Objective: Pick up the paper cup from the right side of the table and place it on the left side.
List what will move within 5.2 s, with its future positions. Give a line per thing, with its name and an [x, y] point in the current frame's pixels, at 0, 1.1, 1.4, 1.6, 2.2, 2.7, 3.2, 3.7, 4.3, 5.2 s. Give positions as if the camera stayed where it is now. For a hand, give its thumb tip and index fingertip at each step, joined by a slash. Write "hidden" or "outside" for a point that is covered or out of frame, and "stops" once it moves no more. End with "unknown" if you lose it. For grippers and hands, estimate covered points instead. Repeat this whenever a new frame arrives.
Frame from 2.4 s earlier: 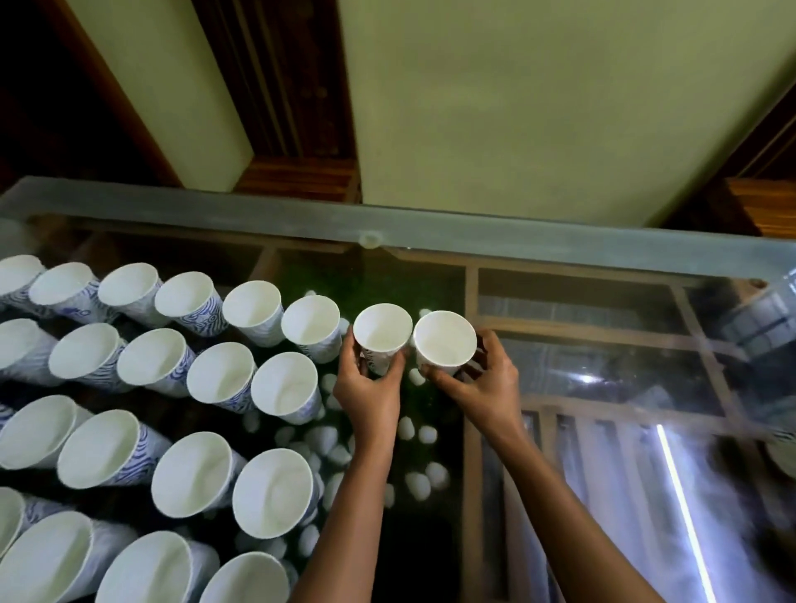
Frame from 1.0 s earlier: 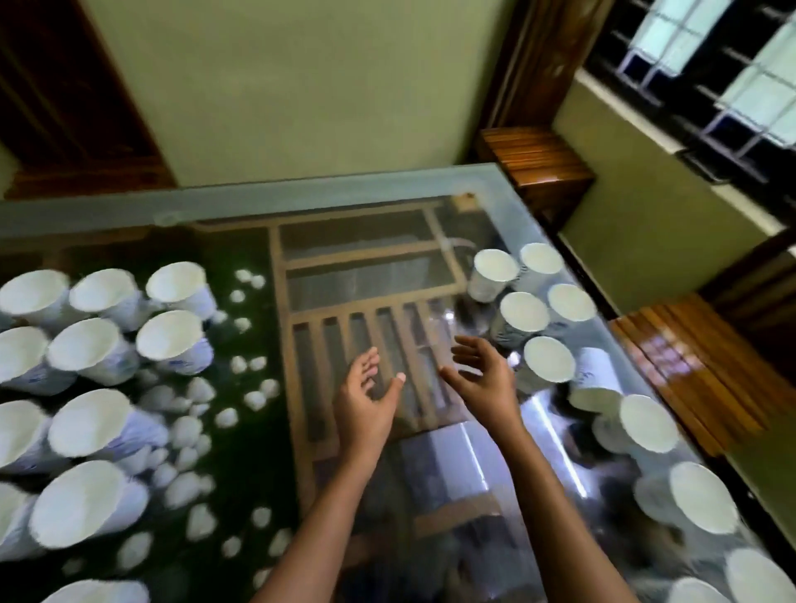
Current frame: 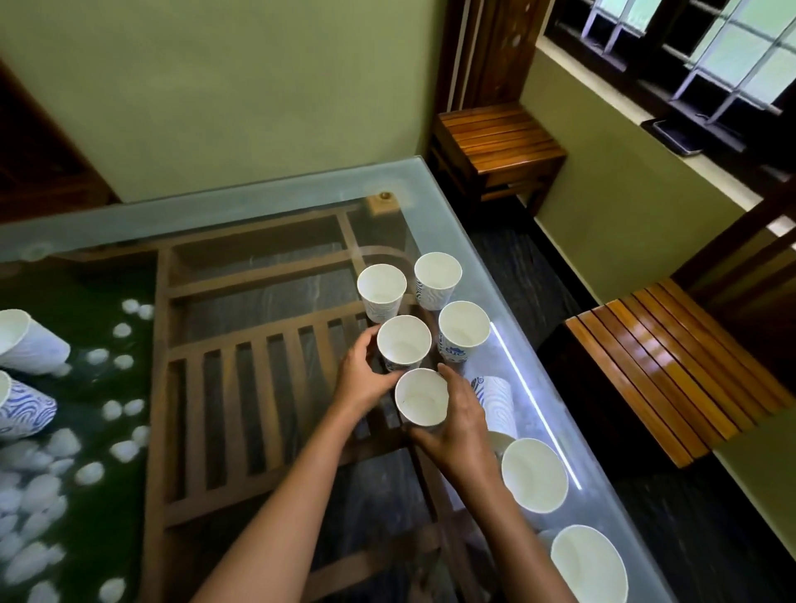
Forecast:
white paper cup with blue pattern: [423, 398] [40, 447] outside outside stops
white paper cup with blue pattern: [403, 343] outside outside outside outside stops
white paper cup with blue pattern: [437, 279] [437, 279] [437, 279] [437, 279] [437, 279] [437, 279] [427, 277] [301, 389] outside outside
white paper cup with blue pattern: [382, 291] [382, 291] [382, 291] [382, 291] [382, 291] [382, 291] [380, 291] [243, 444] outside outside
left hand: [412, 370]/[389, 331] [30, 543]/outside [13, 564]/outside [16, 575]/outside [189, 521]/[138, 508] [380, 309]/[342, 278] [398, 300]/[361, 263] [260, 471]/[200, 433] outside outside
right hand: [406, 421]/[440, 368] [17, 493]/[32, 411] outside outside [228, 467]/[243, 415] [425, 307]/[445, 273] [413, 294]/[435, 253] [280, 433]/[289, 366] outside outside/[87, 592]

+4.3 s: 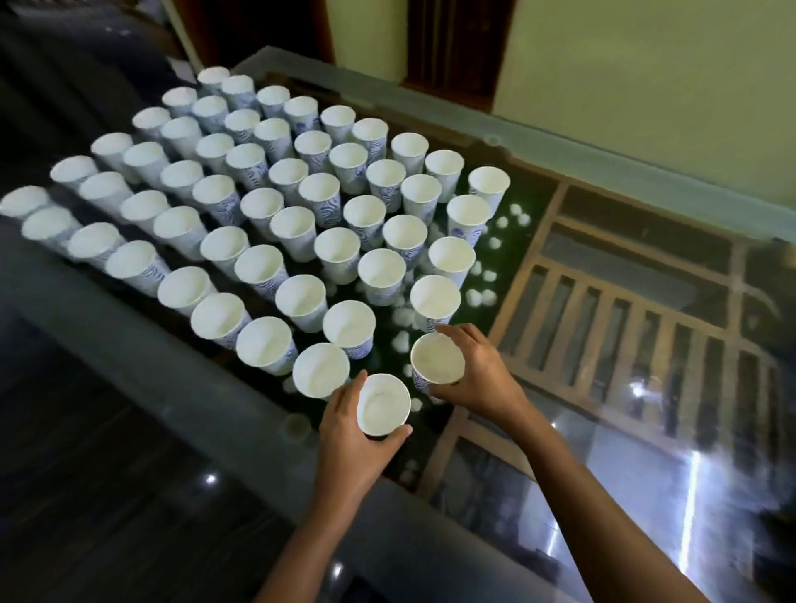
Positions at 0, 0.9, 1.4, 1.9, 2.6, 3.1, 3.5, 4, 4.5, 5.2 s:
white paper cup with blue pattern: [437, 361] [408, 358] stops
white paper cup with blue pattern: hidden outside outside outside [643, 537] [561, 317] [540, 214] stops
white paper cup with blue pattern: hidden hidden outside outside outside [621, 345] [577, 233] [585, 228] [516, 241] [504, 240]
left hand: [409, 431]/[365, 376] [457, 424]/[436, 371] outside outside [644, 580]/[660, 497] [577, 342]/[565, 290] [551, 221]/[537, 188] [555, 219]/[547, 180] [500, 241]/[499, 225] [734, 403]/[736, 376]
right hand: [420, 391]/[432, 327] [496, 421]/[520, 363] outside outside outside/[770, 583] [600, 368]/[635, 322] [563, 249]/[589, 216] [569, 242]/[596, 206] [499, 251]/[531, 214] [773, 440]/outside

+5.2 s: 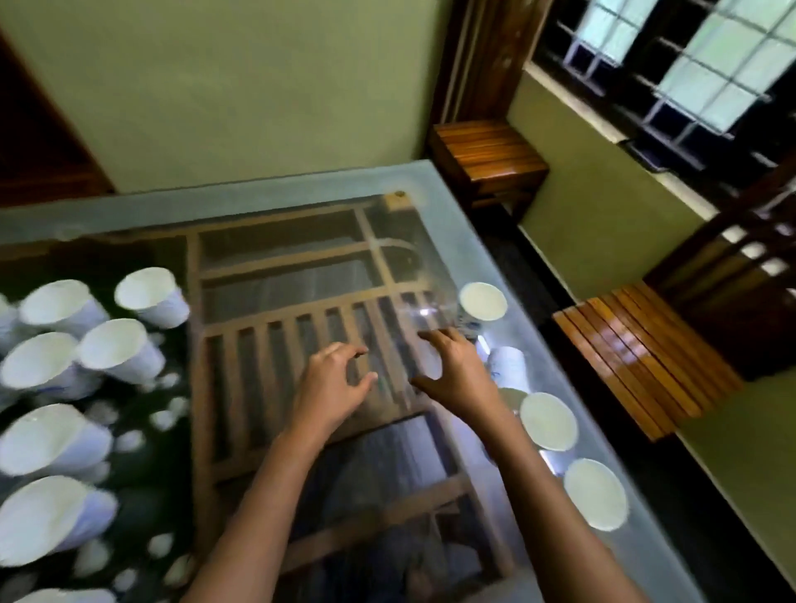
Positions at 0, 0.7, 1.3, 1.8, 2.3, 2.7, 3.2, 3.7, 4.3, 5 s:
white paper cup with blue pattern: [121, 349] [121, 349] [121, 349] [121, 349] [121, 349] [121, 349] [121, 349] [131, 342] [141, 349] [141, 349]
white paper cup with blue pattern: [507, 375] [499, 375] [503, 358] [414, 365] [189, 390] [128, 412] [129, 412] [129, 412] [137, 410] [145, 414]
white paper cup with blue pattern: [480, 307] [481, 307] [483, 303] [341, 363] [155, 476] [149, 488] [139, 491] [139, 491] [139, 491] [149, 489]
left hand: [384, 373]/[375, 348] [476, 329]/[474, 311] [498, 314]/[477, 276] [353, 381]/[316, 344] [187, 486]/[125, 453] [186, 501]/[126, 455] [83, 418]/[44, 389] [63, 370]/[38, 346] [72, 445]/[39, 422] [73, 524]/[38, 492]
right hand: [419, 380]/[428, 332] [520, 356]/[500, 345] [492, 376]/[506, 326] [398, 392]/[403, 333] [188, 426]/[182, 367] [130, 448]/[122, 377] [97, 384]/[108, 332] [95, 374]/[112, 307] [109, 451]/[131, 374] [111, 546]/[124, 450]

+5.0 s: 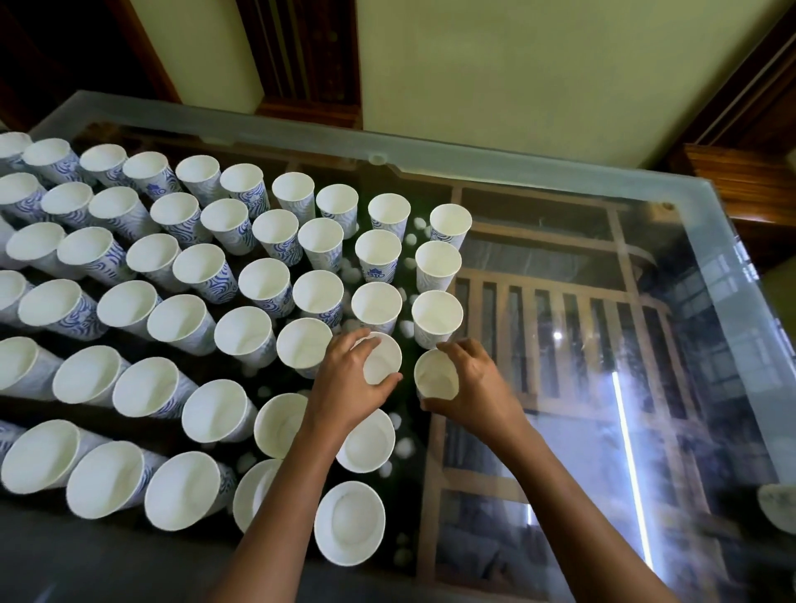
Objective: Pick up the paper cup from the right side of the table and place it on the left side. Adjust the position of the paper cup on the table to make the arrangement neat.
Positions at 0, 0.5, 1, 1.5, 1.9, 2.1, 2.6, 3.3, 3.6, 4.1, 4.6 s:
white paper cup with blue pattern: outside outside outside outside outside [753, 545] [487, 470] [442, 448] stops
white paper cup with blue pattern: outside outside outside outside [770, 497] [654, 494] [447, 529] [442, 530] [439, 540] [433, 537] [431, 537]
left hand: [397, 375]/[377, 341] [398, 385]/[387, 351] [693, 497]/[689, 457] outside outside/[772, 449] [684, 533]/[646, 444] [483, 553]/[422, 483] [482, 561]/[414, 489] [431, 561]/[385, 511] [343, 577]/[330, 485] [355, 572]/[349, 484]
right hand: [419, 404]/[437, 340] [431, 408]/[456, 346] [751, 557]/[776, 509] outside outside [745, 580]/[760, 506] [488, 519]/[481, 441] [449, 487]/[449, 422] [468, 516]/[473, 452] [401, 578]/[450, 509] [403, 577]/[448, 506]

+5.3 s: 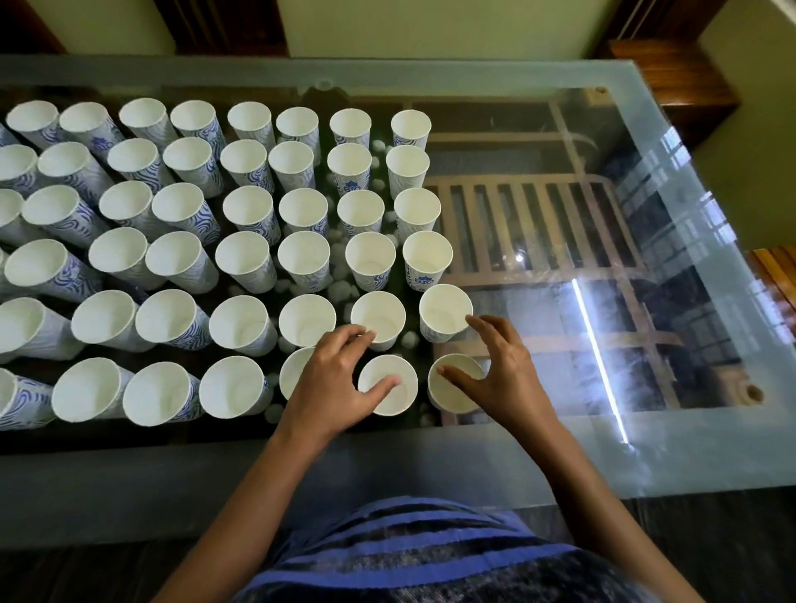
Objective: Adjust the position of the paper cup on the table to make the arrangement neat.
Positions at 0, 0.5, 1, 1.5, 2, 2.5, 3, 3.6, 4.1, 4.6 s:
white paper cup with blue pattern: [350, 167] [350, 167] [350, 167] [350, 167] [350, 167] [350, 167] [350, 167] [350, 167] [355, 163] [375, 172]
white paper cup with blue pattern: [361, 213] [361, 213] [361, 213] [361, 213] [361, 213] [361, 213] [367, 209] [385, 223] stops
white paper cup with blue pattern: [371, 259] [371, 259] [371, 259] [375, 254] [384, 264] stops
white paper cup with blue pattern: [407, 168] [407, 168] [407, 168] [407, 168] [407, 168] [407, 168] [407, 168] [407, 168] [403, 167] [422, 173]
white paper cup with blue pattern: [417, 211] [417, 211] [417, 211] [417, 211] [417, 211] [417, 211] [414, 211] [436, 223] stops
white paper cup with blue pattern: [427, 257] [427, 257] [427, 257] [424, 254] [436, 266] [442, 271] stops
left hand: [395, 382]/[371, 336] [401, 329]/[381, 287] [404, 337]/[388, 291] [393, 264]/[369, 227] [398, 275]/[378, 237] [392, 250]/[372, 216] [380, 212]/[359, 183] [400, 227]/[381, 191] [373, 157]/[349, 132] [390, 168]/[371, 140]
right hand: [441, 374]/[467, 316] [424, 331]/[445, 282] [429, 339]/[451, 287] [410, 275]/[429, 226] [419, 281]/[441, 235] [411, 254]/[436, 206] [396, 218]/[416, 178] [416, 231]/[440, 188] [390, 172]/[408, 133] [407, 177]/[425, 140]

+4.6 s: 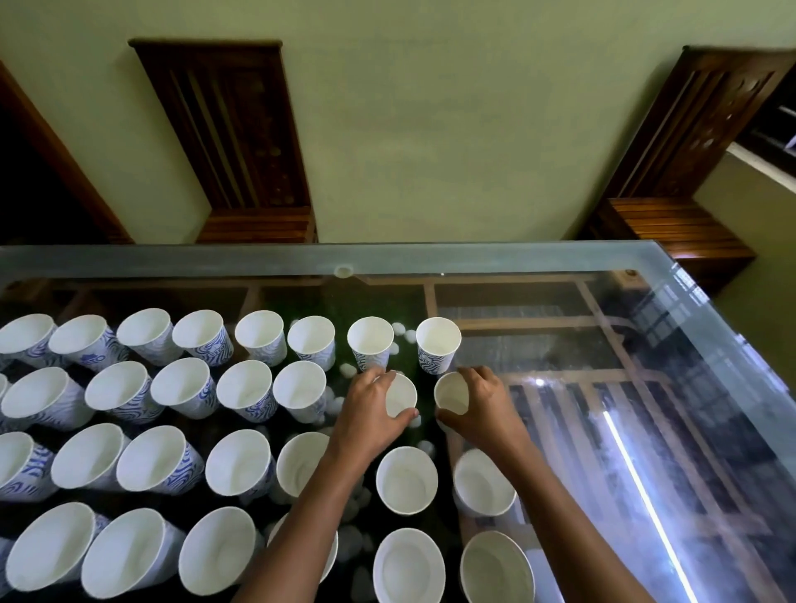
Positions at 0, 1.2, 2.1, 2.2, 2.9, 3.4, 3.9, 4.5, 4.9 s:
white paper cup with blue pattern: [371, 341] [378, 336] [409, 349] [409, 349] [403, 354] stops
white paper cup with blue pattern: [397, 395] [402, 411] stops
white paper cup with blue pattern: [438, 343] [433, 338] [456, 349] [458, 350] stops
white paper cup with blue pattern: [453, 394] [470, 414] stops
left hand: [416, 403]/[393, 364] [394, 339]/[374, 312] [425, 356]/[403, 321] [425, 356]/[403, 322] [388, 431]/[368, 397] outside outside outside outside
right hand: [436, 411]/[456, 362] [418, 351]/[439, 312] [441, 362]/[458, 322] [442, 362]/[460, 323] [446, 418]/[466, 366] outside outside outside outside

